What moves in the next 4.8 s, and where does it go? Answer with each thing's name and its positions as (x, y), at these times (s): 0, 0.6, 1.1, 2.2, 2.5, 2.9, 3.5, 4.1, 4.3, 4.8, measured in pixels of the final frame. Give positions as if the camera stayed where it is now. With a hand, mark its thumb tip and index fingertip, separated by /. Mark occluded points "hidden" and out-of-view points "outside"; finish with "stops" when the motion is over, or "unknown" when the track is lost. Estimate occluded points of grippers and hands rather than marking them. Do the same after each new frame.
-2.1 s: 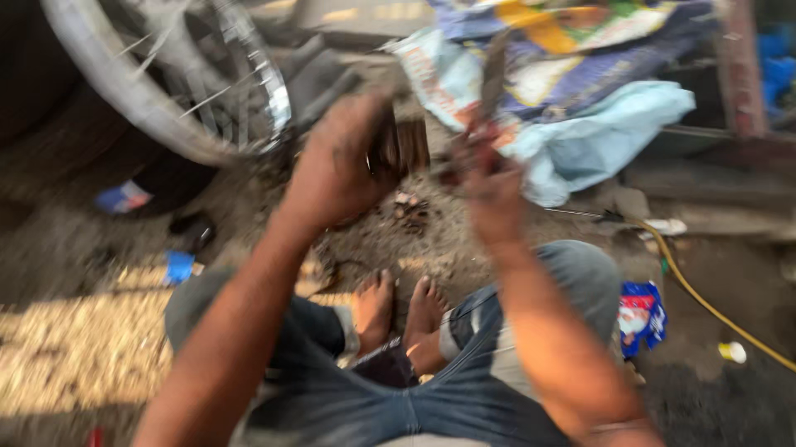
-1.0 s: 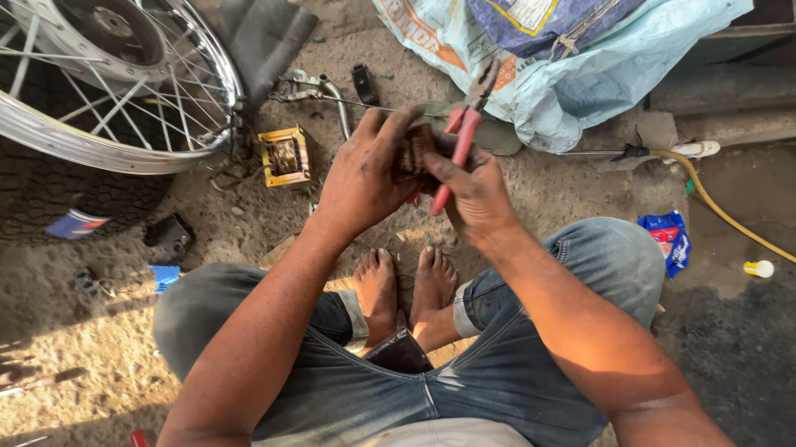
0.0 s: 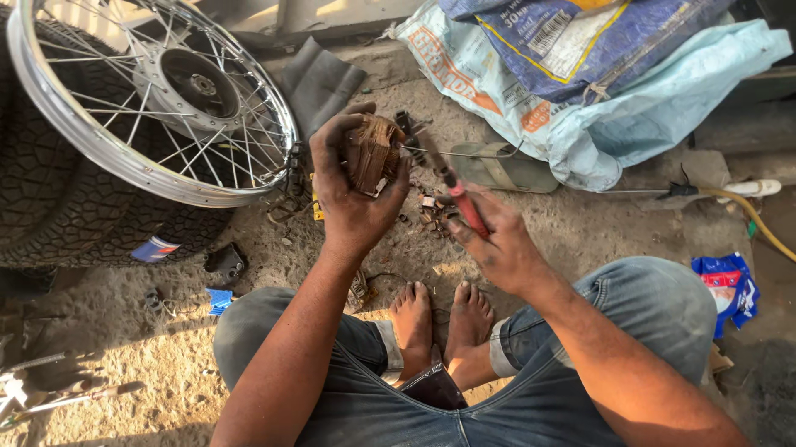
rusty transformer core with copper windings: (374, 154) (341, 158) (351, 164) (366, 158) (363, 140) (339, 151) (365, 160) (336, 155) (290, 138) (355, 161)
red-handled pliers: (454, 189) (427, 216) (445, 216) (418, 226) (416, 218) (419, 212) (438, 201) (428, 219) (479, 198) (453, 196)
left hand: (405, 161)/(356, 120) (320, 134)/(325, 105) (323, 121)/(367, 141) (351, 134)/(356, 128) (334, 118)/(348, 120) (312, 112)/(342, 121) (349, 118)/(363, 129) (291, 116)/(343, 136) (238, 105)/(291, 113) (330, 121)/(372, 145)
right hand: (452, 221)/(450, 183) (421, 252)/(432, 234) (430, 242)/(438, 225) (417, 267)/(425, 258) (411, 264)/(420, 250) (425, 250)/(423, 232) (442, 233)/(446, 205) (451, 263)/(440, 245) (469, 238)/(464, 213) (458, 235)/(456, 198)

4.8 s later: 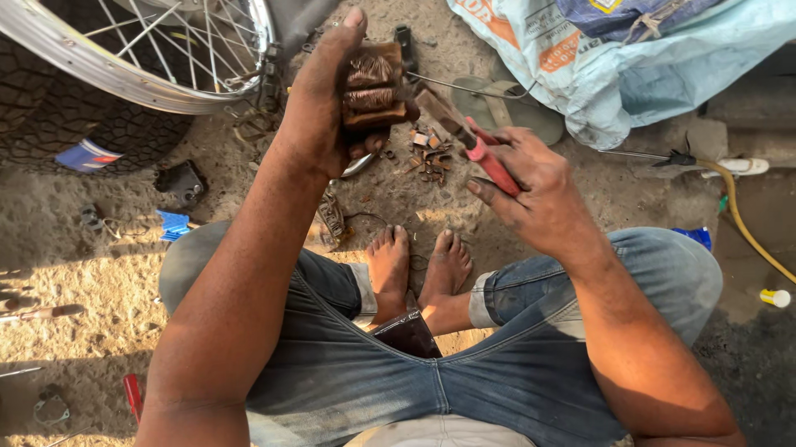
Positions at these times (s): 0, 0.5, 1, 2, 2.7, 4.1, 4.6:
rusty transformer core with copper windings: (372, 86) (355, 70) (388, 75) (388, 77) (387, 79) (382, 97) (359, 77)
red-handled pliers: (476, 147) (525, 123) (493, 143) (449, 172) (466, 160) (463, 136) (436, 175)
left hand: (348, 25)/(393, 69) (306, 18)/(367, 33) (354, 39)/(382, 33) (361, 40)/(362, 29) (355, 41)/(399, 34) (347, 44)/(381, 64) (304, 23)/(364, 35)
right hand: (475, 192)/(480, 150) (495, 170)/(505, 155) (485, 190)/(488, 160) (456, 215)/(448, 185) (460, 202)/(468, 172) (449, 176)/(458, 149) (439, 217)/(443, 203)

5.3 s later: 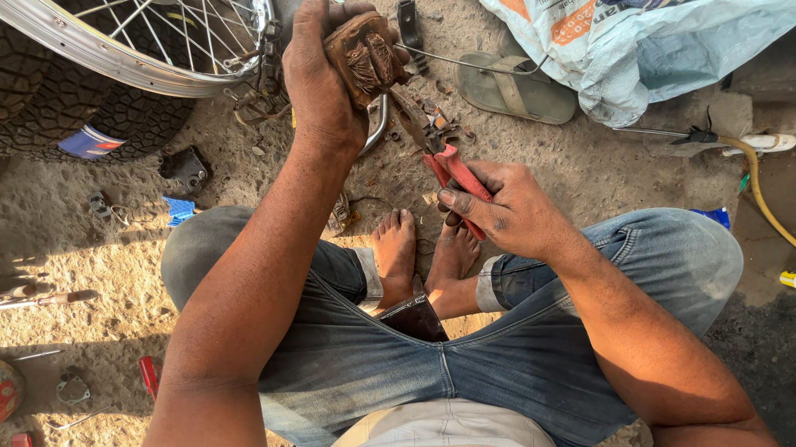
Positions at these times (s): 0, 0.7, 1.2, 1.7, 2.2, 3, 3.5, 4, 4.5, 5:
rusty transformer core with copper windings: (367, 57) (285, 27) (336, 25) (401, 48) (449, 101) (439, 79) (390, 44) (393, 43) (376, 35) (387, 46)
red-handled pliers: (440, 154) (443, 171) (468, 131) (496, 103) (515, 84) (510, 92) (498, 116) (499, 130) (493, 124) (477, 136)
left hand: (306, 9)/(362, 13) outside outside (357, 1)/(385, 9) (413, 45)/(467, 78) (469, 101)/(450, 56) (442, 85)/(393, 5) (437, 110)/(404, 6) (419, 84)/outside (442, 88)/outside
right hand: (445, 198)/(448, 198) (448, 208)/(466, 209) (471, 179)/(484, 157) (474, 150)/(480, 127) (469, 133)/(493, 88) (483, 137)/(494, 103) (486, 158)/(500, 118) (483, 168)/(496, 137) (478, 167)/(490, 136) (466, 177)/(473, 159)

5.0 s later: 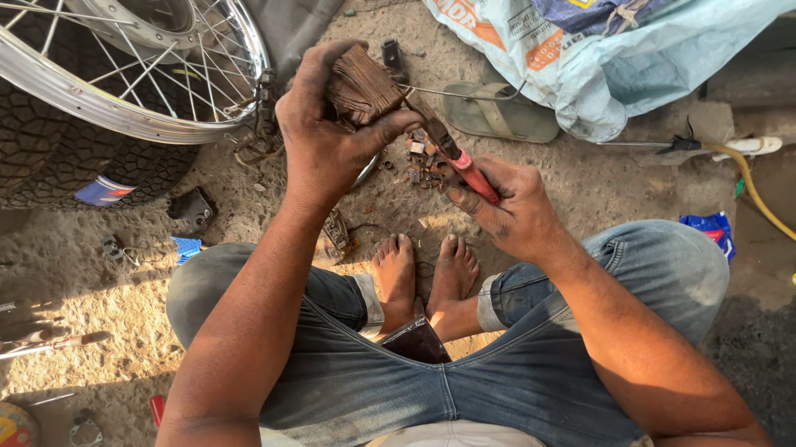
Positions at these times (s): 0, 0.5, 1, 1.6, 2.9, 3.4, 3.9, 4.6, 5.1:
rusty transformer core with copper windings: (363, 86) (366, 85) (354, 81) (367, 89) (347, 94) (353, 101) (341, 102) (342, 106) (337, 113)
red-handled pliers: (458, 159) (457, 145) (457, 149) (474, 147) (438, 193) (433, 143) (454, 138) (578, 97) (484, 152)
left hand: (418, 119)/(355, 42) (399, 88)/(366, 89) (391, 84)/(355, 58) (354, 78)/(348, 39) (339, 57)/(335, 34) (308, 72)/(352, 51) (291, 63)/(332, 56) (304, 70)/(346, 72) (295, 61)/(330, 67)
right hand: (450, 199)/(456, 181) (444, 181)/(450, 152) (453, 174)/(465, 152) (463, 189)/(469, 157) (435, 229)/(420, 194) (432, 186)/(437, 147) (435, 192)/(438, 151) (501, 162)/(502, 134) (450, 199)/(447, 166)

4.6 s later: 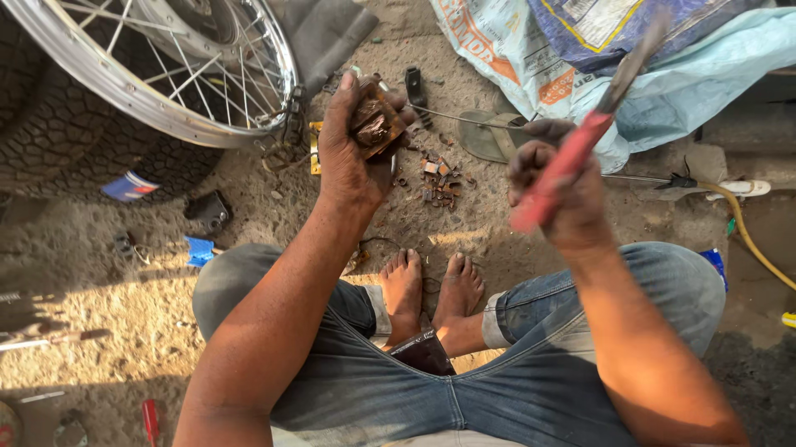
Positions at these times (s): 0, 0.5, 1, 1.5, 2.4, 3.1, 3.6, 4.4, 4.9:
rusty transformer core with copper windings: (374, 118) (369, 124) (383, 118) (380, 124) (408, 126) (403, 138) (399, 128) (414, 125) (396, 147)
red-handled pliers: (595, 124) (502, 170) (431, 163) (487, 194) (452, 178) (454, 194) (455, 201) (470, 173) (463, 221)
left hand: (345, 82)/(380, 87) (338, 74)/(366, 82) (353, 89)/(382, 92) (350, 83)/(379, 95) (392, 83)/(405, 100) (408, 94)/(407, 104) (412, 112)/(402, 99) (443, 124)/(405, 103) (411, 140)/(413, 119)
right hand: (521, 179)/(521, 154) (468, 212)/(465, 181) (440, 198)/(454, 166) (468, 211)/(457, 204) (437, 217)/(437, 182) (443, 235)/(443, 209) (445, 255)/(435, 236) (473, 189)/(482, 149) (457, 251)/(456, 234)

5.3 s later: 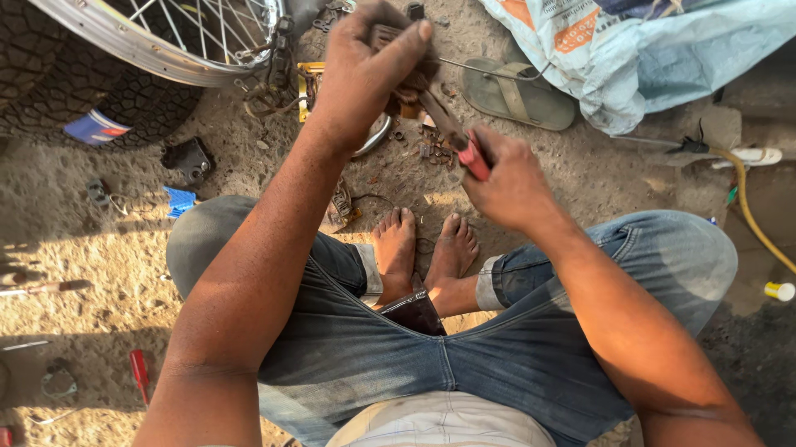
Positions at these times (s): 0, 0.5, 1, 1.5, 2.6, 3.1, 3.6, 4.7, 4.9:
rusty transformer core with copper windings: (405, 68) (405, 74) (409, 64) hidden hidden hidden (363, 66) (388, 71) (391, 74)
red-handled pliers: (468, 151) (471, 148) (481, 143) (487, 136) (520, 125) (517, 88) (497, 107) (492, 104) (493, 98)
left hand: (425, 34)/(414, 41) (422, 31)/(402, 44) (440, 52)/(415, 51) unknown
right hand: (464, 180)/(465, 164) (464, 170)/(476, 151) (470, 174)/(483, 158) (484, 168)/(491, 158) (541, 160)/(554, 130) (510, 140)/(509, 134) (491, 148)/(488, 130) (487, 148)/(496, 119) (488, 139)/(501, 104)

